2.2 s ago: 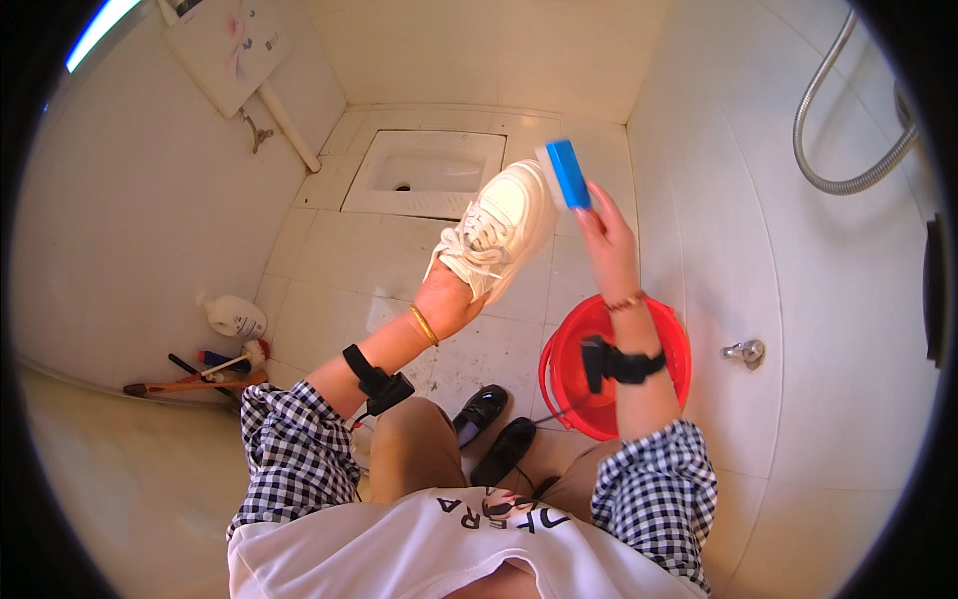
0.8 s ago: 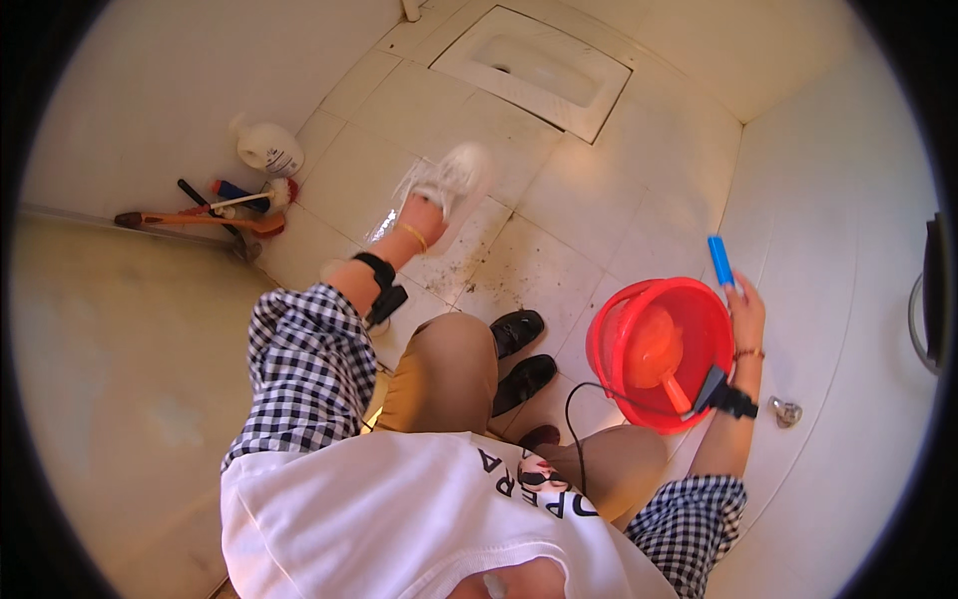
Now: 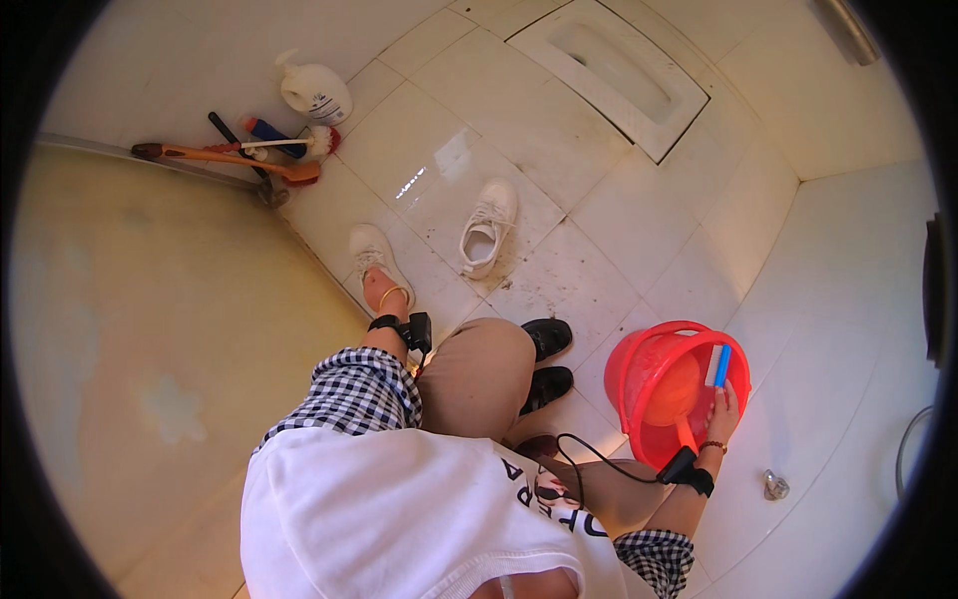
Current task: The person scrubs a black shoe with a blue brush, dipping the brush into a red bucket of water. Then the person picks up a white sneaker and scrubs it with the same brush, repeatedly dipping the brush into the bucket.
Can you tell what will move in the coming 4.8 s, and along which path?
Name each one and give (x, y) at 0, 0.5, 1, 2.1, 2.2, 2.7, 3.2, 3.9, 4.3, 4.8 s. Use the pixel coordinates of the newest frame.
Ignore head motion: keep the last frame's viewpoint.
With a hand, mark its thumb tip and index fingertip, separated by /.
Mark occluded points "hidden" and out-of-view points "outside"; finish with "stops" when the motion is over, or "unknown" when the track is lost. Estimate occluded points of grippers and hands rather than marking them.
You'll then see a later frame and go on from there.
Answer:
white sneaker: (376, 264) (385, 247) (444, 116) (596, 131) (595, 126) (576, 108) (571, 124) (558, 140) (573, 153) (561, 136)
blue scrub brush: (720, 367) (736, 361) (657, 203) (735, 235) (706, 149) (661, 97) (623, 84) (694, 299) (618, 96) (596, 103)
left hand: (373, 263)/(377, 274) (370, 248)/(380, 245) (415, 141)/(433, 127) (613, 156)/(614, 144) (623, 162)/(618, 136) (591, 149)/(583, 125) (576, 168)/(569, 148) (574, 151)/(566, 139) (584, 169)/(569, 134) (565, 145)/(554, 121)
right hand: (720, 388)/(724, 379) (730, 385)/(738, 376) (657, 230)/(660, 222) (730, 265)/(742, 255) (709, 191)/(722, 169) (672, 139)/(682, 117) (652, 142)/(664, 116) (700, 303)/(708, 296) (630, 152)/(641, 131) (620, 150)/(632, 123)

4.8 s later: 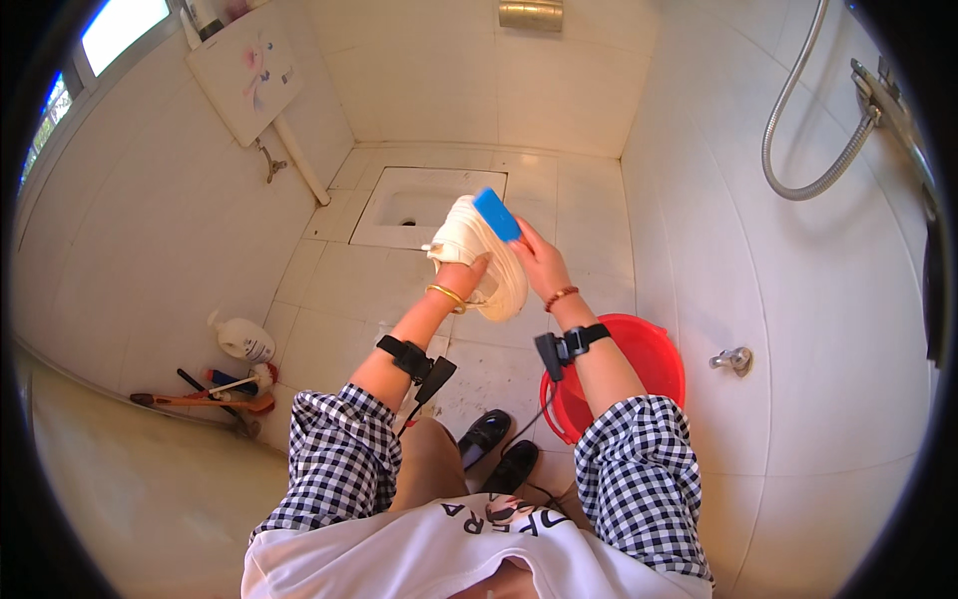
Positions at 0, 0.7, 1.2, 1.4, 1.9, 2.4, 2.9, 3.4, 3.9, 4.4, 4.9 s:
white sneaker: (479, 256) (459, 258) (465, 249) (481, 256) (472, 259) (464, 258) (461, 258) (453, 258) (445, 262) (459, 249) (472, 217)
blue scrub brush: (497, 216) (544, 235) (642, 361) (638, 369) (467, 237) (497, 248) (520, 260) (555, 245) (539, 254) (578, 243) (634, 361)
left hand: (483, 262)/(470, 246) (468, 266)/(462, 267) (472, 262)/(469, 268) (491, 273)/(488, 271) (500, 279)/(486, 265) (481, 266)/(476, 273) (462, 265)/(463, 262) (433, 255)/(446, 244) (416, 260)/(437, 248) (428, 256)/(444, 246) (444, 233)/(459, 219)
right hand: (526, 247)/(529, 222) (553, 264)/(556, 242) (652, 362)/(655, 352) (657, 358)/(660, 354) (510, 267)/(510, 239) (534, 272)/(529, 246) (547, 278)/(545, 253) (567, 269)/(570, 246) (557, 268)/(555, 242) (586, 267)/(589, 248) (639, 372)/(646, 367)

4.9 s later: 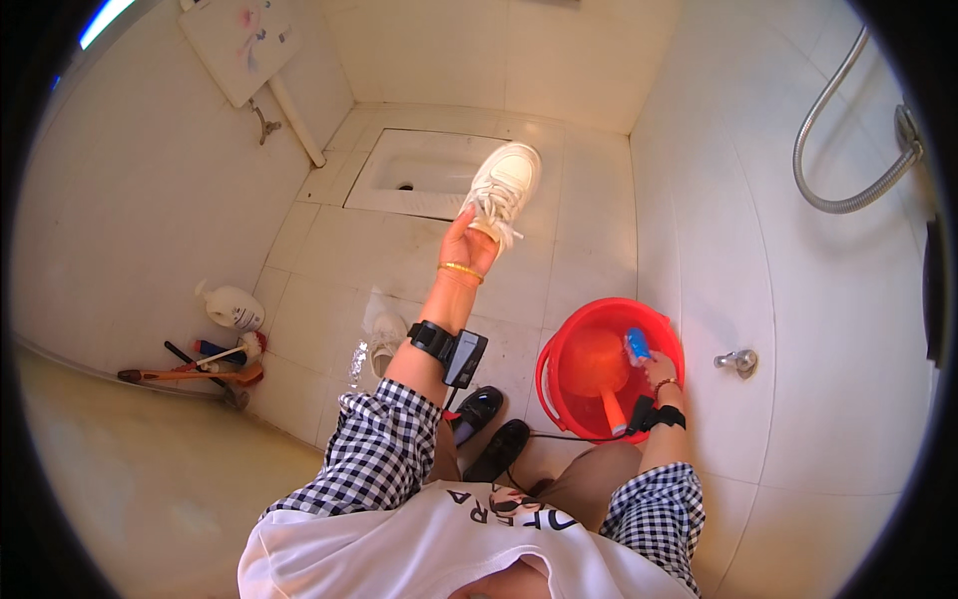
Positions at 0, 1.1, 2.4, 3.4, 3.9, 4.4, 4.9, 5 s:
white sneaker: (500, 195) (484, 168) (458, 157) (506, 223) (476, 220) (464, 219) (475, 216) (464, 208)
blue scrub brush: (638, 346) (512, 219) (511, 187) (612, 211) (533, 175) (515, 189) (543, 185) (584, 230)
left hand: (471, 209)/(485, 195) (448, 186)/(469, 168) (425, 186)/(443, 163) (501, 234)/(505, 223) (474, 235)/(476, 228) (480, 244)/(478, 237) (454, 222)/(462, 209) (440, 221)/(449, 208)
right hand: (642, 357)/(648, 352) (531, 256)/(540, 224) (537, 251)/(556, 215) (627, 244)/(627, 227) (571, 204)/(570, 186) (555, 215)/(554, 201) (578, 215)/(580, 198) (594, 233)/(596, 217)

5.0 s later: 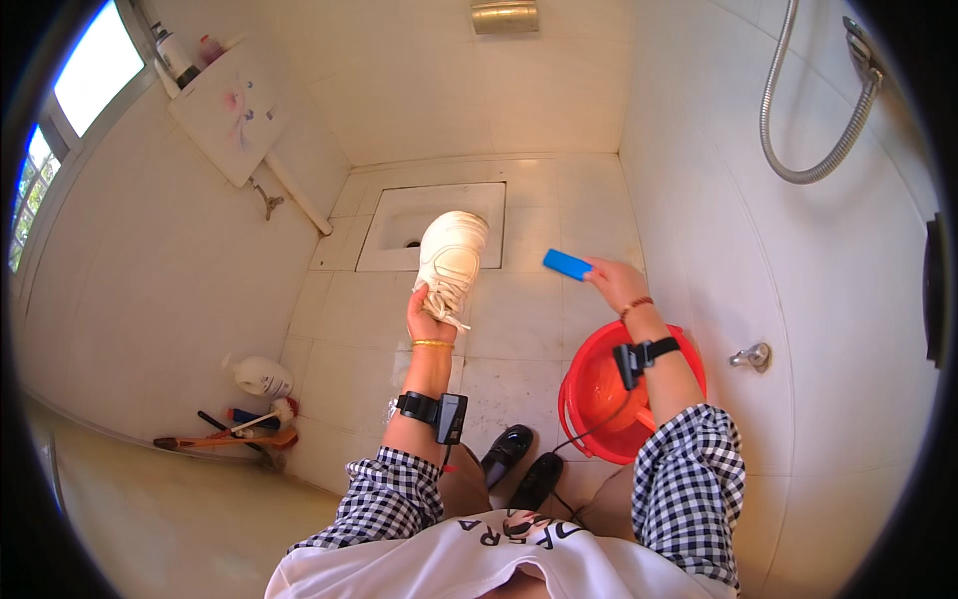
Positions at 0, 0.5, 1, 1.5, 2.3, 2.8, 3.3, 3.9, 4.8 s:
white sneaker: (449, 267) (445, 262) (475, 286) (492, 278) (469, 260) (463, 265) (453, 262) (497, 264) (457, 263)
blue scrub brush: (567, 265) (568, 261) (556, 258) (648, 367) (488, 181) (484, 190) (639, 344) (518, 204) (519, 236)
left hand: (428, 283)/(436, 269) (420, 280)/(426, 264) (450, 292)/(465, 279) (463, 291)/(479, 275) (442, 278)/(456, 258) (439, 279)/(455, 260) (434, 275)/(450, 254) (468, 276)/(486, 261) (430, 284)/(441, 266)
right hand: (578, 266)/(578, 249) (580, 264)/(579, 246) (576, 274)/(579, 256) (663, 371)/(666, 361) (527, 227)/(527, 204) (525, 236)/(520, 215) (653, 349)/(651, 342) (551, 247)/(556, 225) (534, 272)/(540, 248)

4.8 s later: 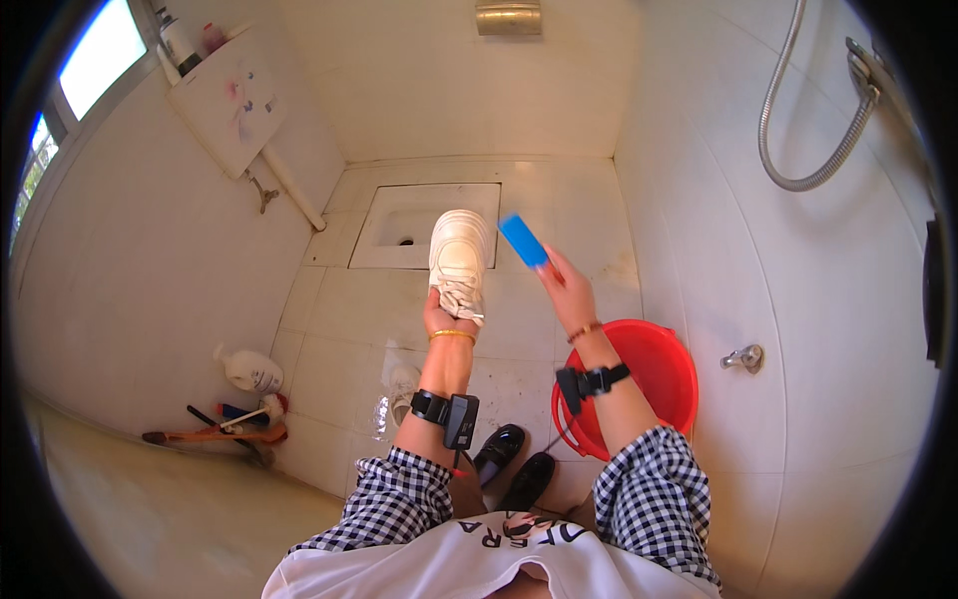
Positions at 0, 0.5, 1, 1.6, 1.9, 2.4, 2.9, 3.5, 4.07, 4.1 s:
white sneaker: (460, 265) (452, 264) (455, 268) (461, 248) (442, 235) (431, 253) (441, 248) (432, 260) (429, 250) (433, 249)
blue scrub brush: (524, 241) (526, 239) (513, 227) (538, 178) (537, 271) (538, 227) (545, 258) (558, 232) (556, 210) (542, 196)
left hand: (432, 286)/(444, 268) (425, 283)/(437, 264) (429, 287)/(443, 269) (423, 263)/(440, 245) (408, 252)/(420, 234) (416, 247)/(413, 238) (408, 255)/(423, 241) (413, 264)/(415, 255) (413, 257)/(420, 245) (415, 256)/(423, 245)
right hand: (538, 277)/(544, 254) (544, 275)/(550, 250) (530, 266)/(535, 246) (560, 226)/(561, 203) (553, 269)/(557, 250) (555, 246)/(556, 224) (562, 257)/(560, 242) (577, 243)/(576, 231) (577, 236)/(576, 226) (565, 233)/(564, 220)

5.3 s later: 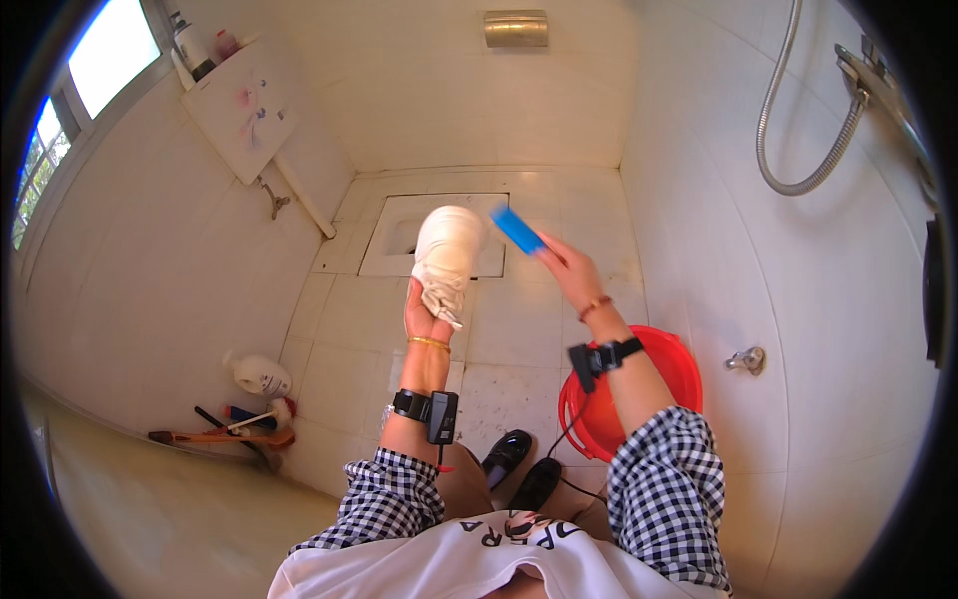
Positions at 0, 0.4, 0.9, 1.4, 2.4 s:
white sneaker: (448, 261) (463, 264) (481, 264) (458, 257) (454, 281)
blue scrub brush: (516, 231) (645, 378) (500, 187) (483, 186) (477, 228)
left hand: (409, 274)/(428, 257) (425, 279)/(445, 262) (442, 275)/(463, 258) (424, 271)/(442, 254) (429, 280)/(446, 269)
right hand: (544, 257)/(545, 239) (656, 382)/(658, 376) (537, 229)/(534, 218) (523, 229)/(525, 208) (516, 264)/(521, 238)

